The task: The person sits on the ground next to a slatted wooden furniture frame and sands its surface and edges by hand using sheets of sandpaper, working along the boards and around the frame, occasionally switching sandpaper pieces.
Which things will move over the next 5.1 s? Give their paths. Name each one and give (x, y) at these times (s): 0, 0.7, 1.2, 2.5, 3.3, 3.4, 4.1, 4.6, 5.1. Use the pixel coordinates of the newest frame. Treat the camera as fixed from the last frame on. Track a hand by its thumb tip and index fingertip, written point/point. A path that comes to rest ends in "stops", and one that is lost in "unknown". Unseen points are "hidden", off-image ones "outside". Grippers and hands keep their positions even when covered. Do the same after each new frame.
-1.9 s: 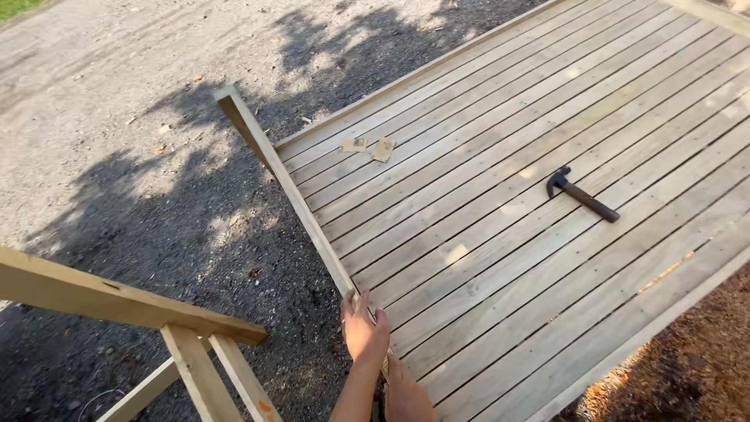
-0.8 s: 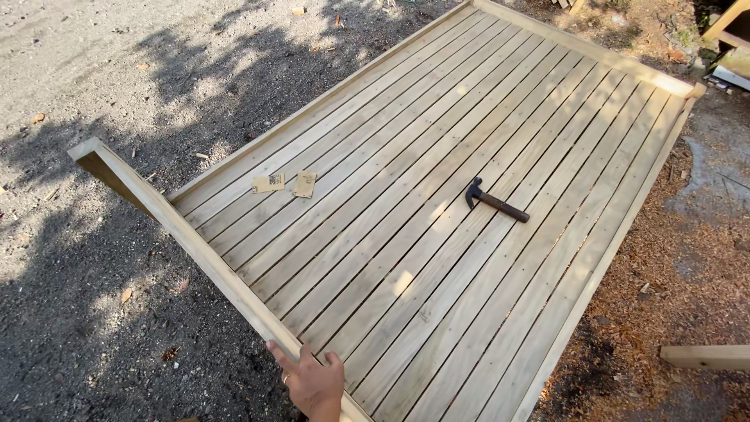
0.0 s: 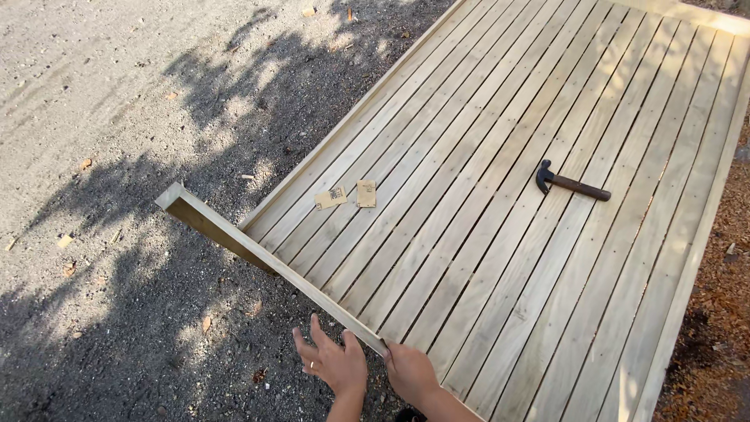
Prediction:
worn black sandpaper with tan backing: (384, 343) (346, 318) (295, 283) (246, 273) (293, 239) (315, 233) (392, 263) stops
black sandpaper sheet with printed tan backing: (366, 193) (366, 193) (366, 193) (366, 193) (366, 193) (366, 193) (360, 236) (373, 234) (409, 162)
left hand: (346, 332)/(311, 317) (303, 263)/(285, 243) (252, 238)/(237, 218) (216, 158)/(228, 155) (299, 152)/(309, 150) (304, 154)/(314, 154) (332, 175)/(343, 175) (358, 143)/(360, 127) (371, 137)/(363, 140)
right hand: (386, 355)/(392, 357) (334, 305)/(337, 301) (283, 279)/(290, 285) (242, 270)/(248, 283) (306, 235)/(302, 242) (328, 233)/(327, 237) (344, 238)/(360, 259) (369, 258)/(369, 256) (393, 175)/(410, 169)

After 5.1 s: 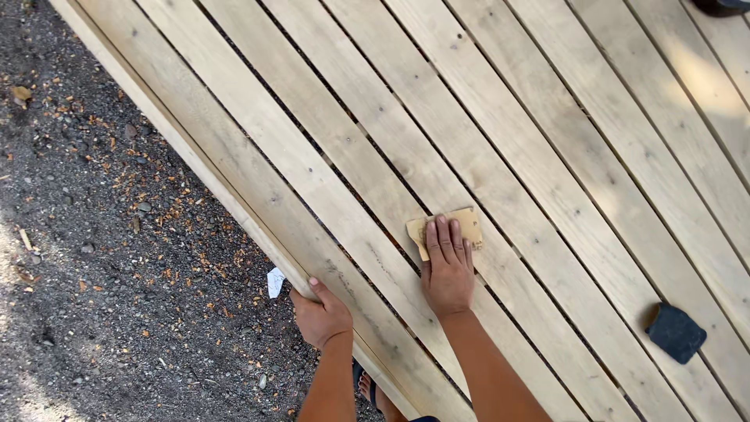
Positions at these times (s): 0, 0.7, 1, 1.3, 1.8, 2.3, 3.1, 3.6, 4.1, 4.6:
black sandpaper sheet with printed tan backing: (445, 232) (444, 225) (440, 209) (390, 274) (264, 125) (384, 281) (293, 132) (310, 161) (357, 232) (365, 249)
left hand: (313, 277)/(300, 287) (324, 267)/(308, 270) (306, 238)/(294, 247) (285, 253)/(288, 249) (306, 252)/(315, 247) (305, 246)/(313, 241) (306, 243)/(309, 249) (320, 236)/(297, 242) (318, 231)/(312, 246) (319, 237)/(313, 251)
right hand: (431, 260)/(430, 222) (439, 245)/(444, 207) (418, 213)/(422, 183) (393, 279)/(368, 266) (261, 152)/(239, 127) (402, 283)/(374, 271) (296, 150)/(282, 125) (320, 180)/(306, 156) (362, 176)/(364, 175) (366, 203)/(379, 201)

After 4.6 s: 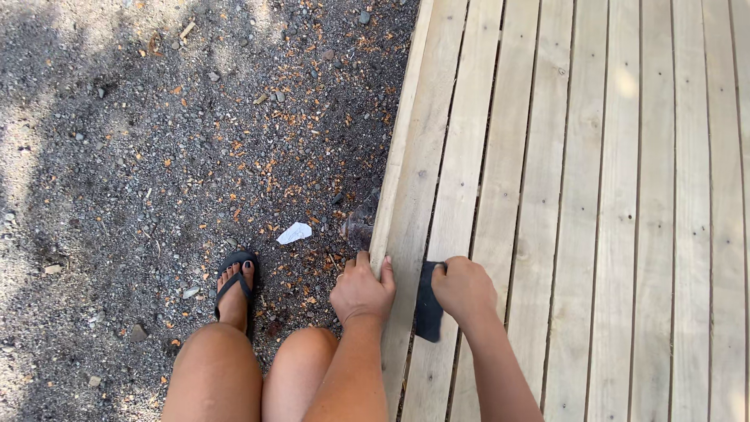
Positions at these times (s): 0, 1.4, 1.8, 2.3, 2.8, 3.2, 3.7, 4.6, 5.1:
black sandpaper sheet with printed tan backing: (430, 300) (421, 255) (416, 283) (419, 249) (412, 291) (410, 297) (418, 257) (418, 231) (421, 200)
right hand: (442, 272)/(447, 281) (423, 268)/(425, 256) (423, 282)/(423, 265) (421, 268)/(421, 255) (418, 287)/(419, 272) (416, 293)/(416, 278) (420, 275)/(422, 263) (426, 225)/(425, 213) (426, 215)/(425, 208)

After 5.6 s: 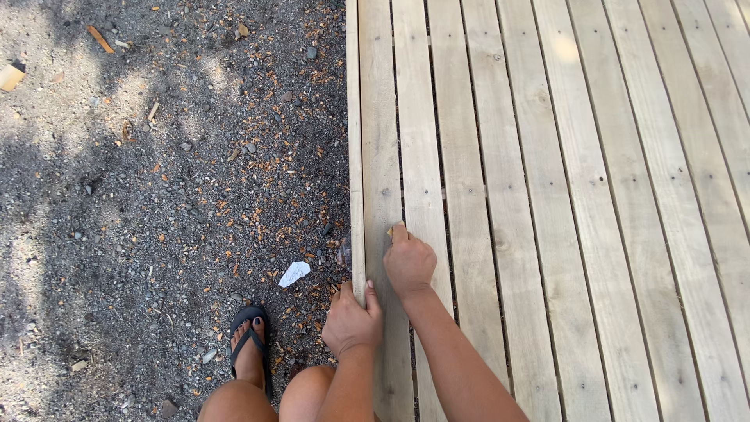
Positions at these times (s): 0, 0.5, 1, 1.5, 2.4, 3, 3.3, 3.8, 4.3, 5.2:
black sandpaper sheet with printed tan backing: (391, 232) (466, 318) (457, 329) (443, 274) (437, 246) (438, 272) (436, 270) (434, 246) (429, 212) (443, 306)
left hand: (368, 283)/(354, 291) (375, 283)/(345, 260) (425, 300)/(405, 257) (424, 303)/(405, 259) (424, 302)/(405, 259) (424, 302)/(405, 258) (423, 303)/(405, 261) (423, 302)/(405, 260) (423, 303)/(405, 259) (414, 299)/(406, 260)
right hand: (399, 242)/(398, 235) (478, 290)/(477, 286) (462, 286)/(471, 295) (444, 280)/(447, 260) (450, 280)/(447, 253) (444, 286)/(446, 254) (440, 285)/(442, 251) (446, 272)/(441, 241) (441, 232)/(434, 208) (450, 335)/(439, 302)

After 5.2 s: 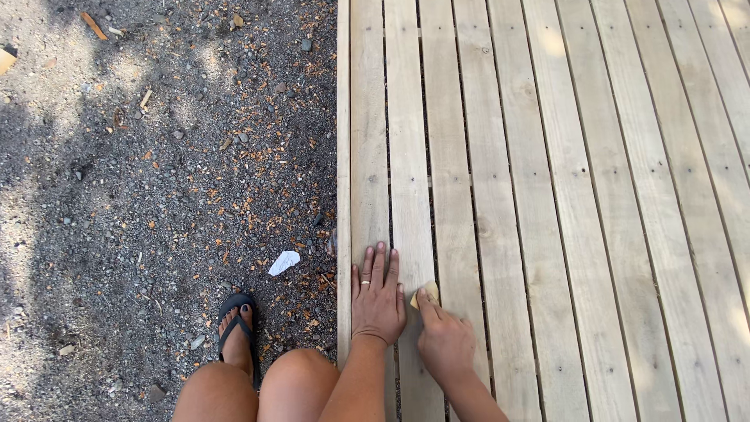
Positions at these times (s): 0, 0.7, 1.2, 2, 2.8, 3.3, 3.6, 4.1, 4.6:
worn black sandpaper with tan backing: hidden hidden hidden outside outside outside outside (512, 364) (414, 303)
black sandpaper sheet with printed tan backing: (427, 294) (415, 299) (582, 325) (559, 345) stops
tan sandpaper piece with bold print: hidden hidden hidden outside outside outside outside (611, 373) (611, 373)
left hand: (399, 287)/(391, 249) (394, 279)/(388, 245) (458, 335)/(448, 296) outside outside outside outside (504, 364)/(501, 349) (352, 264)/(354, 250)
right hand: (433, 322)/(423, 290) (424, 320)/(425, 316) (586, 366)/(589, 343) outside outside outside outside (531, 377)/(557, 359) (384, 304)/(378, 284)

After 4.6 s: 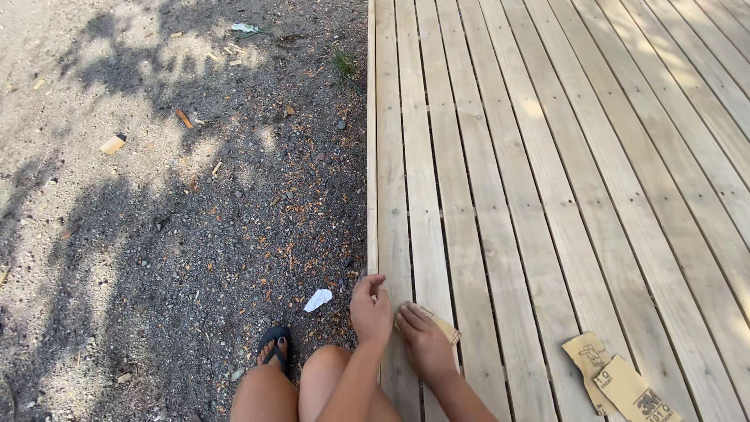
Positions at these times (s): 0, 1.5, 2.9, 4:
worn black sandpaper with tan backing: (436, 326) (410, 168) (413, 206) (434, 381)
left hand: (381, 291)/(382, 279) (370, 251)/(371, 263) (370, 244)/(372, 259) (370, 244)/(378, 264)
right hand: (409, 327)/(403, 309) (386, 171)/(378, 159) (391, 213)/(383, 197) (403, 394)/(393, 375)

